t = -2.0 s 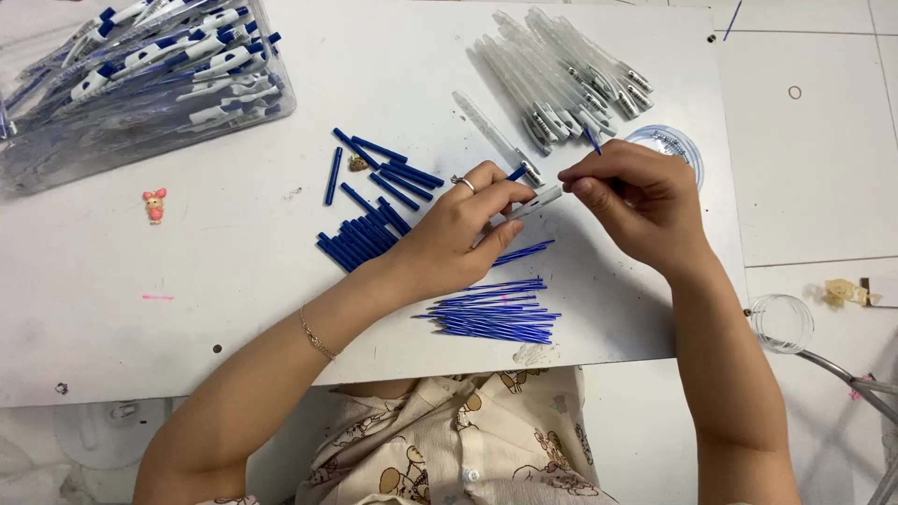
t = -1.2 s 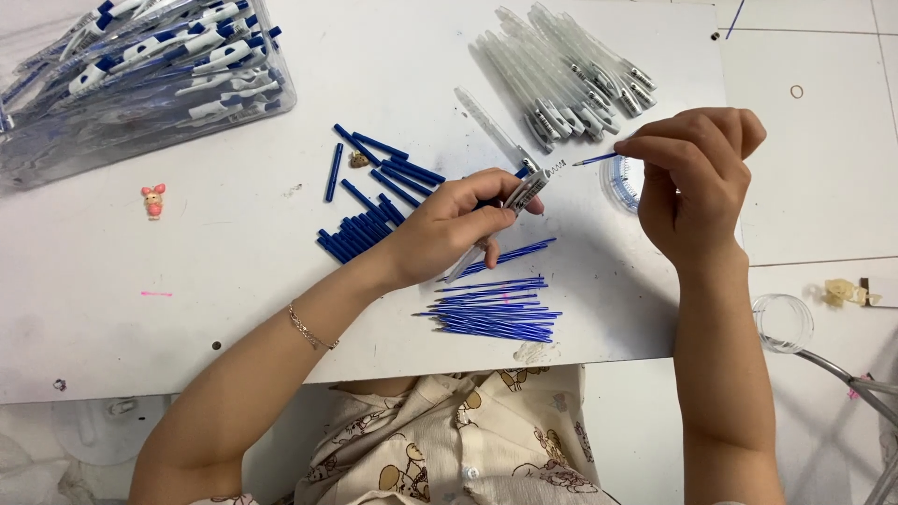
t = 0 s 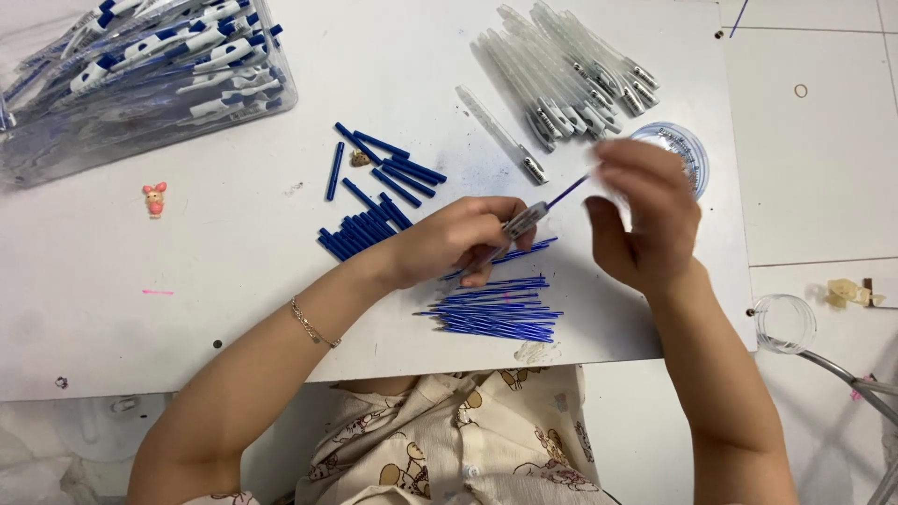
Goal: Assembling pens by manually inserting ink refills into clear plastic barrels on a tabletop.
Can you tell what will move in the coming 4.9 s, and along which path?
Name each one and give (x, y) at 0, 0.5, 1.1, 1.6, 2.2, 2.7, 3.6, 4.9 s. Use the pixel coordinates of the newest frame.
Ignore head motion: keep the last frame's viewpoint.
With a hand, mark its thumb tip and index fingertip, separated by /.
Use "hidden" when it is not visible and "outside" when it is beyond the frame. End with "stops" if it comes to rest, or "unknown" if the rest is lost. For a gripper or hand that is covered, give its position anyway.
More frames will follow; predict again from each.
clear pen barrel: (498, 238) (482, 230) (497, 237) (469, 188) hidden hidden hidden hidden
thin blue ink refill: (558, 198) (468, 247) hidden hidden hidden hidden hidden hidden
thin blue ink refill: hidden hidden hidden (498, 261) (491, 266) (556, 218) (664, 137) (684, 129)
dark blue pen plunger: hidden (555, 201) (565, 208) (534, 183) hidden hidden hidden hidden
dark blue pen plunger: (359, 144) (359, 144) (359, 144) (359, 144) (359, 144) hidden hidden (533, 142)
left hand: (503, 239)/(529, 244) (488, 218)/(513, 225) (502, 238)/(529, 248) (462, 205)/(496, 195) (142, 42)/(150, 13) (377, 147)/(376, 141) (368, 150)/(375, 143) (486, 155)/(536, 158)
right hand: (595, 196)/(602, 177) (581, 195)/(572, 186) (582, 199)/(569, 200) (537, 205)/(535, 205) (503, 269)/(502, 266) (648, 150)/(630, 140) (668, 191)/(645, 168) (638, 145)/(625, 132)

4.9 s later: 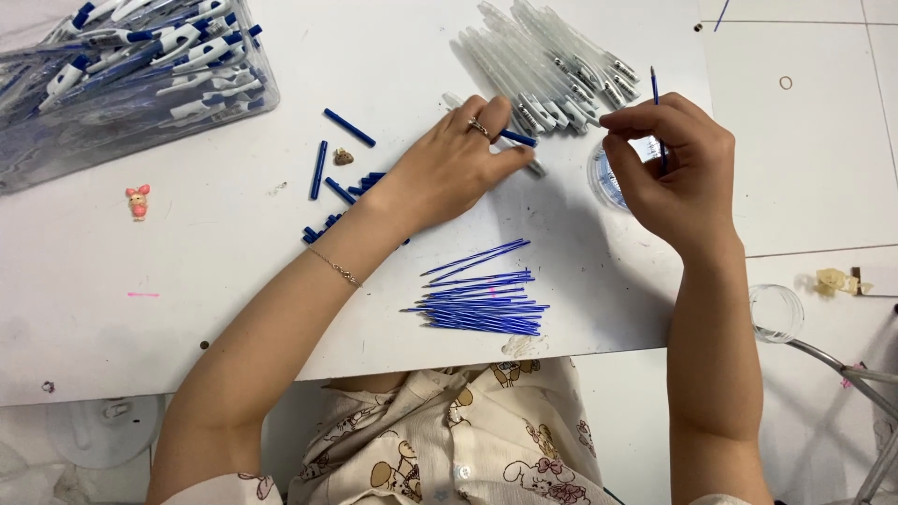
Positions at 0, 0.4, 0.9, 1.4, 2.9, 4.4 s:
clear pen barrel: (494, 135) (487, 140) (531, 166) (529, 169) stops
thin blue ink refill: (658, 119) (668, 117) (675, 133) (640, 142) (585, 147) hidden
dark blue pen plunger: (514, 136) (526, 143) (506, 132) (495, 128) (489, 124) (575, 159)
small metal spring: (593, 122) (588, 141) (577, 162) (561, 170) hidden hidden
left hand: (470, 150)/(519, 153) (495, 169)/(521, 160) (528, 172)/(522, 171) stops
right hand: (618, 137)/(604, 125) (616, 135)/(613, 126) (612, 143)/(618, 156) (593, 154)/(584, 175) (631, 126)/(570, 146) (607, 150)/(598, 153)

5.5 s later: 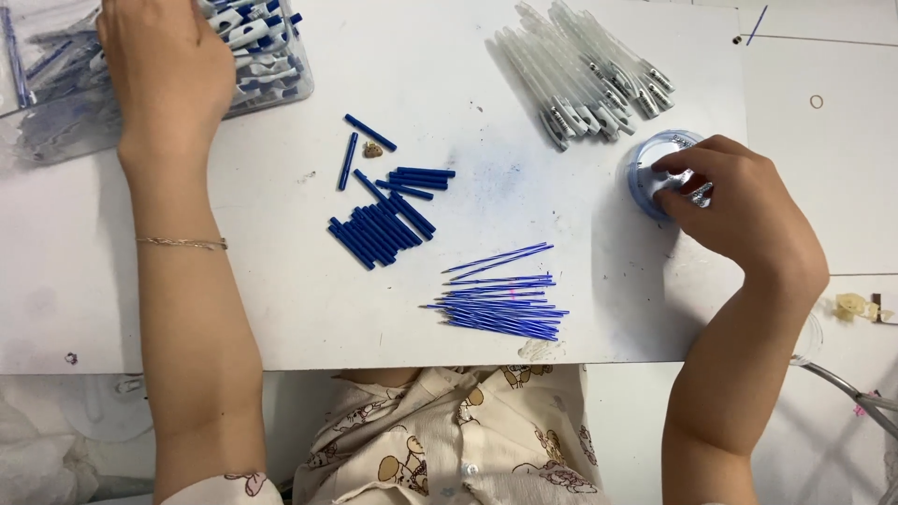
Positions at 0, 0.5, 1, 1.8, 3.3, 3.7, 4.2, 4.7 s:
clear pen barrel: (533, 95) (533, 95) (533, 95) (533, 95) (528, 148) (528, 151) (528, 153) (495, 113)
dark blue pen plunger: (370, 132) (392, 145) hidden hidden hidden hidden hidden hidden
left hand: (173, 21)/outside (384, 147)/(400, 132) (385, 141)/(377, 145) (404, 135)/(429, 140) (513, 149)/(500, 145) (519, 159)/(505, 149) (517, 156)/(510, 150) (476, 128)/(476, 118)
right hand: (673, 198)/(653, 172) (684, 178)/(671, 176) (665, 153)/(665, 138) (556, 158)/(557, 152) (581, 145)/(575, 142) (584, 147)/(569, 141) (579, 163)/(562, 131) (496, 263)/(492, 260)

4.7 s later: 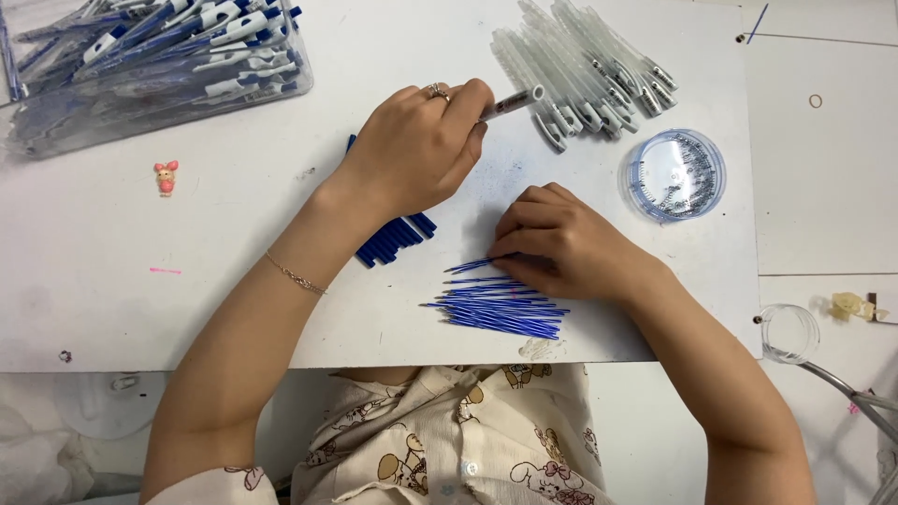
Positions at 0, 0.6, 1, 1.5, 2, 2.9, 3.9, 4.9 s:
clear pen barrel: (494, 109) (494, 128) (501, 133) (525, 165) (559, 212) (514, 136) (561, 189) (505, 106)
thin blue ink refill: (484, 262) (503, 236) (578, 146) hidden hidden (492, 184) hidden hidden
left hand: (474, 125)/(475, 115) (462, 130)/(468, 119) (464, 131)/(468, 129) (499, 160)/(498, 158) (534, 204)/(556, 229) (511, 131)/(527, 161) (550, 199)/(574, 210) (447, 118)/(502, 89)
right hand: (494, 261)/(490, 258) (523, 226)/(516, 228) (615, 138)/(607, 150) (580, 158)/(564, 157) (541, 206)/(545, 184) (526, 200)/(542, 147) (683, 136)/(703, 109) (599, 163)/(589, 148)

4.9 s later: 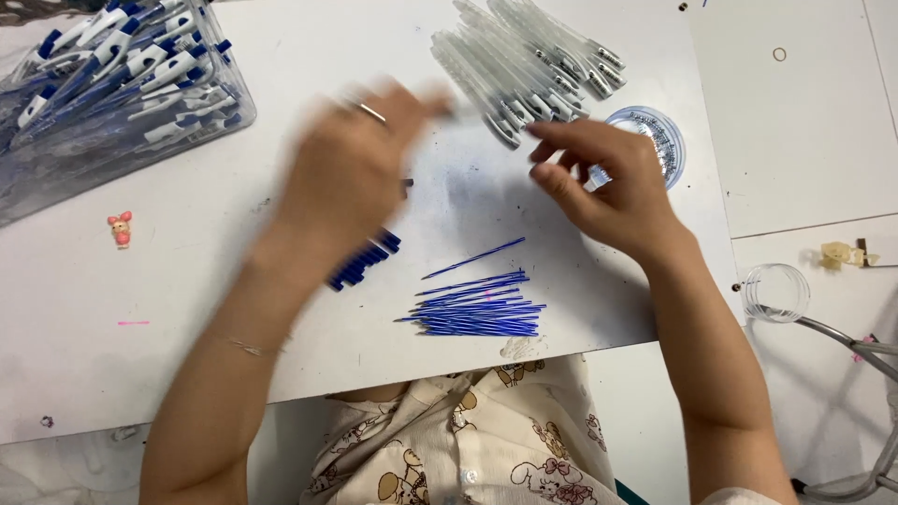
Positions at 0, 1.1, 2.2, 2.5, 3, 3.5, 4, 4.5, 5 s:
clear pen barrel: (477, 97) (477, 97) (469, 164) (468, 169) (474, 162) (431, 140) (456, 163) (491, 191) (493, 186)
thin blue ink refill: (474, 258) (474, 258) (474, 258) (474, 258) (474, 258) (495, 195) (524, 147) hidden hidden
left hand: (382, 130)/(433, 94) (390, 166)/(383, 171) (450, 182)/(450, 158) (466, 172)/(455, 167) (482, 179)/(472, 165) (436, 147)/(421, 151) (456, 168)/(444, 169) (483, 206)/(493, 154) (489, 207)/(497, 157)
right hand: (542, 154)/(532, 141) (594, 125)/(573, 113) (509, 153)/(502, 154) (523, 152)/(525, 139) (502, 185)/(504, 135) (509, 178)/(501, 187) (551, 131)/(547, 141) (476, 208)/(473, 199) (481, 197)/(488, 189)

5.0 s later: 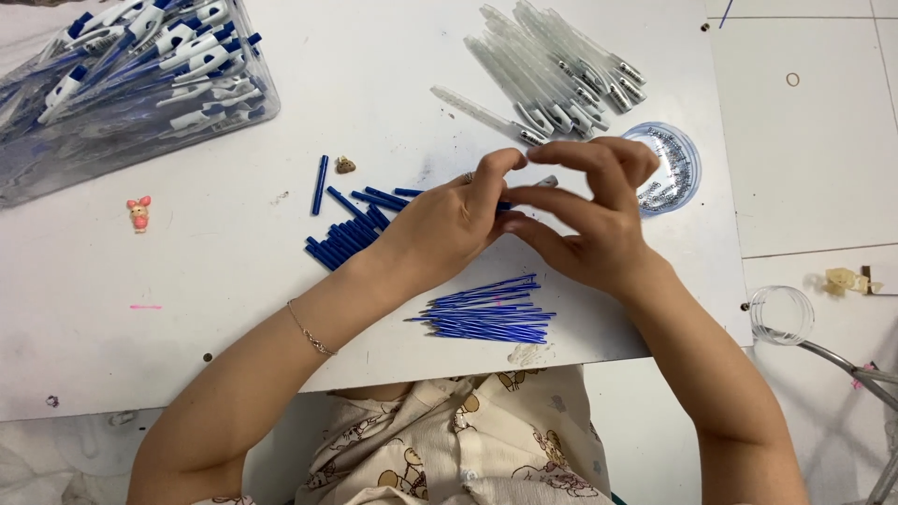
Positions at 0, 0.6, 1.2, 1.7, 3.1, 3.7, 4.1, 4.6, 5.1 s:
clear pen barrel: (490, 116) (490, 116) (490, 116) (490, 116) (494, 156) (498, 158) (463, 94) (463, 121) (474, 140)
thin blue ink refill: hidden hidden hidden hidden hidden hidden hidden (533, 209) (552, 146)
dark blue pen plunger: (505, 206) (589, 152) hidden hidden hidden hidden hidden hidden hidden
left hand: (508, 216)/(520, 166) (514, 205)/(506, 177) (493, 174)/(513, 163) (143, 47)/outside (460, 152)/(472, 155) (466, 153)/(478, 158) (438, 113)/(450, 121) (423, 127)/(442, 123) (428, 139)/(453, 141)
right hand: (503, 205)/(511, 198) (645, 131)/(627, 130) (552, 182)/(547, 189) (656, 181)/(637, 158) (577, 158)/(574, 167) (561, 154)/(563, 161) (479, 304)/(465, 278) (527, 208)/(520, 212) (576, 142)/(576, 151)

